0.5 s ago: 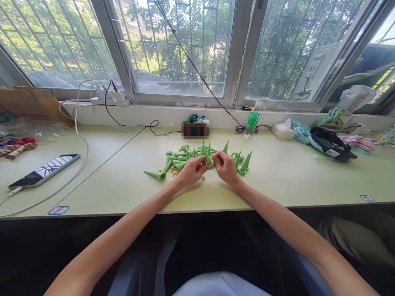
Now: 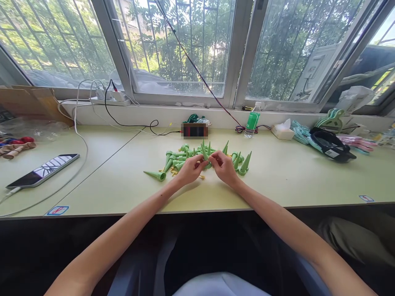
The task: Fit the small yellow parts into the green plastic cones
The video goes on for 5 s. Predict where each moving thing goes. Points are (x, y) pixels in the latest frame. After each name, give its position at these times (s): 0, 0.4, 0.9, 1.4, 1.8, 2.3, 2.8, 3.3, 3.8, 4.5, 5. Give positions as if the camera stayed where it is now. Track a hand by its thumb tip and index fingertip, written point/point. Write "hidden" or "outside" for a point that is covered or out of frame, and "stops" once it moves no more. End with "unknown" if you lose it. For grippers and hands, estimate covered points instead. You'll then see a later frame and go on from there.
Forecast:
green plastic cone: (206, 159) (205, 158) (204, 158) (203, 162) (203, 163) (203, 163) (202, 170) stops
small yellow part: (202, 177) (202, 177) (202, 177) (202, 177) (202, 176) (210, 167) (209, 165) (209, 166) (210, 165) (205, 162) (205, 162)
left hand: (210, 161)/(202, 168) (208, 162)/(201, 169) (208, 163)/(200, 169) (202, 161)/(194, 164) (201, 162)/(193, 165) (204, 172)/(199, 173) (205, 163)/(200, 162) (206, 168)/(197, 171) (203, 160)/(197, 165) (203, 162)/(198, 169) (203, 162)/(198, 169)
right hand: (209, 158)/(212, 161) (208, 160)/(211, 163) (207, 161)/(210, 163) (206, 164)/(208, 165) (204, 177)/(205, 177) (212, 169)/(211, 170) (212, 168)/(211, 168) (211, 169)/(210, 168) (212, 166)/(212, 168) (206, 165)/(205, 166) (206, 163)/(206, 164)

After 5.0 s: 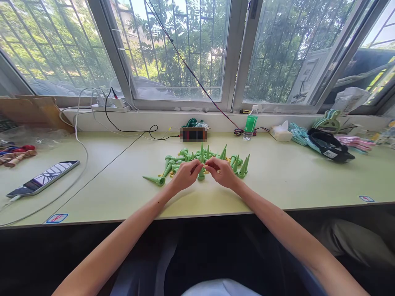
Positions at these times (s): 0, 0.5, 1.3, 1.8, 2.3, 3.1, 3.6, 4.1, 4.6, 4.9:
green plastic cone: (201, 174) (201, 174) (203, 166) (201, 168) (201, 169) (200, 167) (200, 166) stops
left hand: (202, 166)/(197, 173) (200, 162)/(194, 171) (205, 174)/(197, 177) (201, 167)/(193, 171) stops

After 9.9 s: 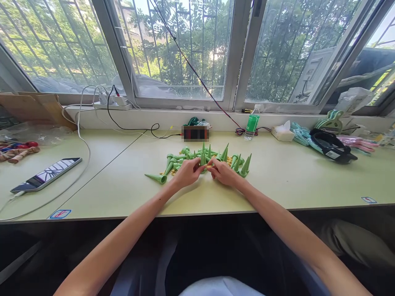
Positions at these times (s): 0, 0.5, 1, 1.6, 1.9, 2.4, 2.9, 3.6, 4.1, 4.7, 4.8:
right hand: (208, 168)/(208, 169) (207, 170)/(207, 168) (208, 167)/(208, 171) (208, 168)/(208, 170) (207, 168)/(208, 169) (207, 168)/(208, 171) (207, 169)/(208, 167) (206, 170)/(207, 169) (207, 169)/(213, 174) (207, 170)/(209, 172) (207, 169)/(210, 172)

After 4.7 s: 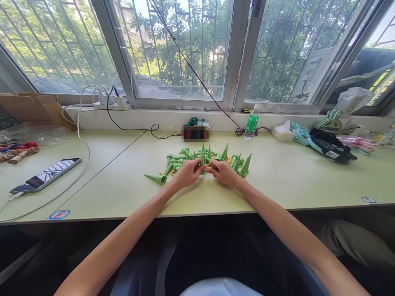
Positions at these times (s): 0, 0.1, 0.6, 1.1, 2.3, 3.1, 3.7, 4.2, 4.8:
green plastic cone: (203, 162) (204, 162) (204, 162) (204, 163) (206, 167) (216, 164) (214, 169) (214, 168) hidden
left hand: (204, 166)/(197, 171) (205, 167)/(197, 172) (205, 167)/(197, 171) (205, 166)/(197, 171) (208, 173)/(202, 176) (207, 168)/(205, 172) (205, 168)/(204, 173) (203, 163)/(201, 169) (196, 157)/(193, 152)
right hand: (207, 170)/(209, 172) (207, 170)/(210, 173) (207, 169)/(211, 174) (208, 169)/(212, 174) (206, 167)/(209, 169) (218, 156)/(221, 161) (213, 161)/(217, 165) (213, 160)/(215, 163) (206, 173)/(209, 178)

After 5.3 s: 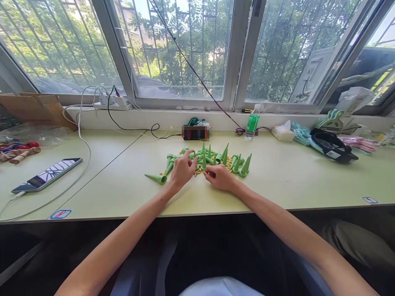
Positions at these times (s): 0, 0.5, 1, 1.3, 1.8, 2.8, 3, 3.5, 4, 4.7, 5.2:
green plastic cone: hidden hidden hidden (193, 160) (193, 160) (193, 154) (193, 154) (196, 155) (200, 168) (204, 168) (204, 168)
small yellow part: hidden hidden hidden hidden hidden (196, 176) (195, 177) (199, 178) (204, 177) (210, 169) (210, 170)
left hand: (197, 158)/(196, 152) (197, 157)/(197, 157) (199, 158)/(199, 154) (200, 160)/(200, 160) (200, 161)/(195, 167) (198, 156)/(194, 163) (198, 156)/(194, 163) (201, 159)/(194, 166) (203, 162)/(196, 171) (207, 168)/(198, 174) (207, 170)/(203, 174)
right hand: (206, 174)/(209, 179) (206, 174)/(209, 179) (206, 173)/(209, 179) (206, 174)/(209, 179) (206, 174)/(209, 178) (199, 178)/(194, 174) (198, 180)/(195, 178) (201, 181)/(199, 179) (208, 181)/(204, 179) (212, 178)/(211, 178) (212, 175)/(213, 175)

